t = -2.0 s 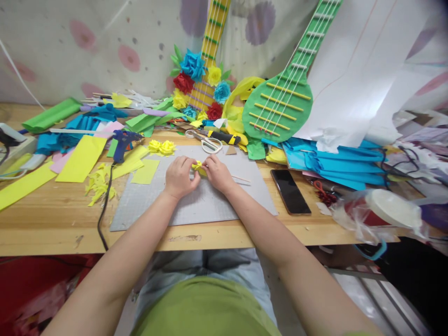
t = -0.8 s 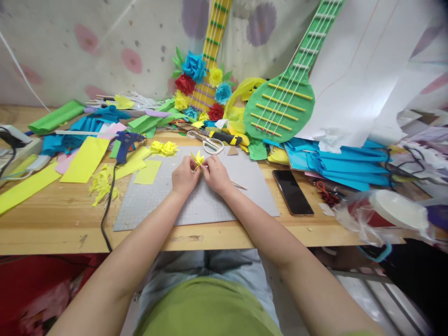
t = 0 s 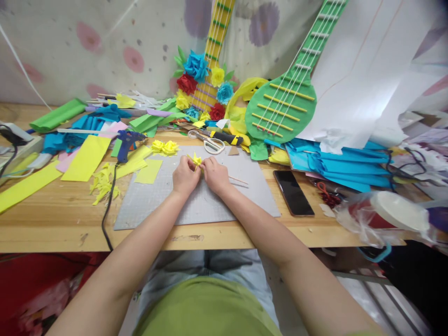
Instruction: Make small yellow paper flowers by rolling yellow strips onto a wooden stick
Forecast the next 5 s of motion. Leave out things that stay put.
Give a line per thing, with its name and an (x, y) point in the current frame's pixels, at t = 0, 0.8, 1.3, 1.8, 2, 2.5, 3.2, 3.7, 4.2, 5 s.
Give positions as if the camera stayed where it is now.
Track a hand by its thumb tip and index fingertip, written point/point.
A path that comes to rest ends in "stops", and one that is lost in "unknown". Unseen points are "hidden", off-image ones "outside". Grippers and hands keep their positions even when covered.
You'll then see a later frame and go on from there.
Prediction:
small yellow paper flower: (197, 161) (198, 163) (198, 167) (201, 169) (200, 169) (201, 170) (202, 170) (202, 166) stops
thin wooden stick: (234, 179) (235, 180) (236, 178) (238, 171) (238, 171) (238, 171) (238, 172) (238, 175) (238, 179) (237, 179)
left hand: (200, 166)/(192, 165) (197, 166)/(189, 162) (188, 159)/(184, 160) (198, 169)/(196, 169) (200, 170)/(197, 171) (199, 173)/(196, 172) (199, 169)/(196, 168) (201, 168)/(199, 167) (199, 168)/(200, 167) (200, 168)/(197, 170)

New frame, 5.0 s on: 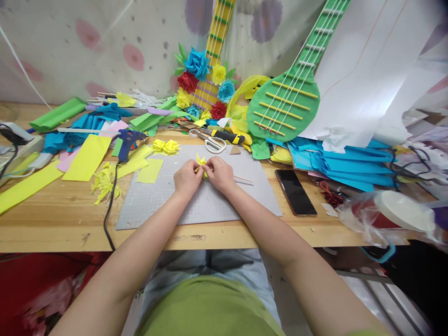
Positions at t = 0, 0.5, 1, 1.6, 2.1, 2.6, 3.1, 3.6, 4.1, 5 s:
right hand: (205, 166)/(206, 167) (206, 168)/(207, 169) (204, 170)/(207, 171) (205, 170)/(205, 170) (205, 169)/(205, 170) (206, 168)/(205, 169) (207, 166)/(207, 168) (207, 165)/(206, 167) (206, 167)/(202, 165) (210, 165)/(210, 158)

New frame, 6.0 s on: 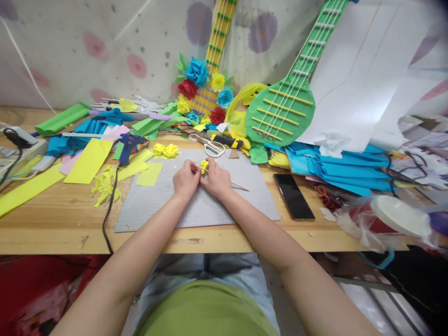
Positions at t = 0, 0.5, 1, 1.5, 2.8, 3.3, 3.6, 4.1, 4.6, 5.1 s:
right hand: (202, 173)/(206, 161) (205, 173)/(207, 162) (208, 172)/(209, 162) (210, 173)/(208, 168) (206, 174)/(205, 169) stops

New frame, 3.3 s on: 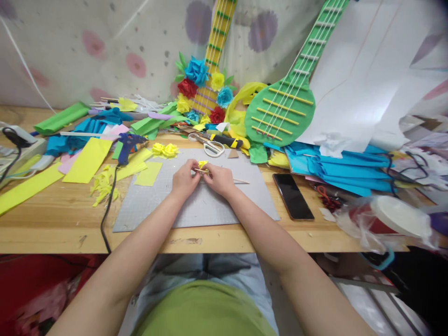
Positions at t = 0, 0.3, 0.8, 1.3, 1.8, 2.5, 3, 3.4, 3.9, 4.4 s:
left hand: (198, 173)/(198, 166) (198, 172)/(196, 164) (199, 172)/(195, 163) (200, 172)/(200, 167) (200, 174)/(203, 170) (197, 172)/(200, 166) (199, 173)/(202, 171) (202, 175)/(202, 177) stops

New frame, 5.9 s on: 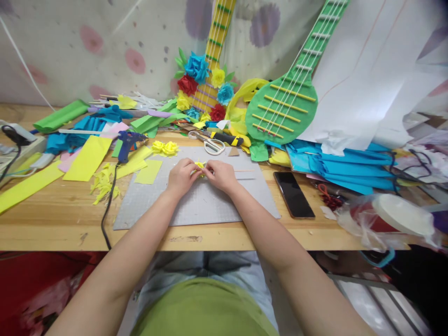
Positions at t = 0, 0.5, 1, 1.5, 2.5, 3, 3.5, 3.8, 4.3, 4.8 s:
thin wooden stick: (238, 171) (239, 174) (238, 172) (235, 167) (222, 138) (230, 148) (226, 147) (227, 144) (224, 151) (228, 156)
right hand: (203, 169)/(207, 172) (205, 168)/(205, 173) (202, 173)/(203, 172) (203, 173)/(203, 172) (203, 168)/(201, 165) (201, 169)/(201, 168) (201, 167)/(202, 167) (203, 166)/(204, 167) (202, 167)/(204, 168) (205, 165)/(206, 165)

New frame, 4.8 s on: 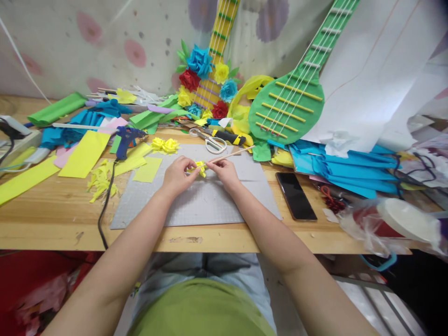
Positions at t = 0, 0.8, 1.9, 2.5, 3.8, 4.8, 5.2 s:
small yellow paper flower: (199, 168) (193, 163) (196, 165) (195, 167) (199, 165) (201, 159) (203, 155)
thin wooden stick: (230, 155) (234, 162) (234, 170) (234, 171) (238, 181) (235, 183) (234, 183)
left hand: (198, 170)/(196, 169) (198, 171)/(193, 171) (198, 171)/(194, 172) (197, 169)/(194, 173) (198, 169)/(194, 170) (194, 161)/(194, 163) (199, 163)/(199, 165)
right hand: (206, 164)/(208, 163) (206, 165)/(204, 160) (200, 172)/(200, 171) (200, 172)/(199, 172) (205, 165)/(204, 167) (202, 165)/(201, 167) (200, 165)/(200, 168)

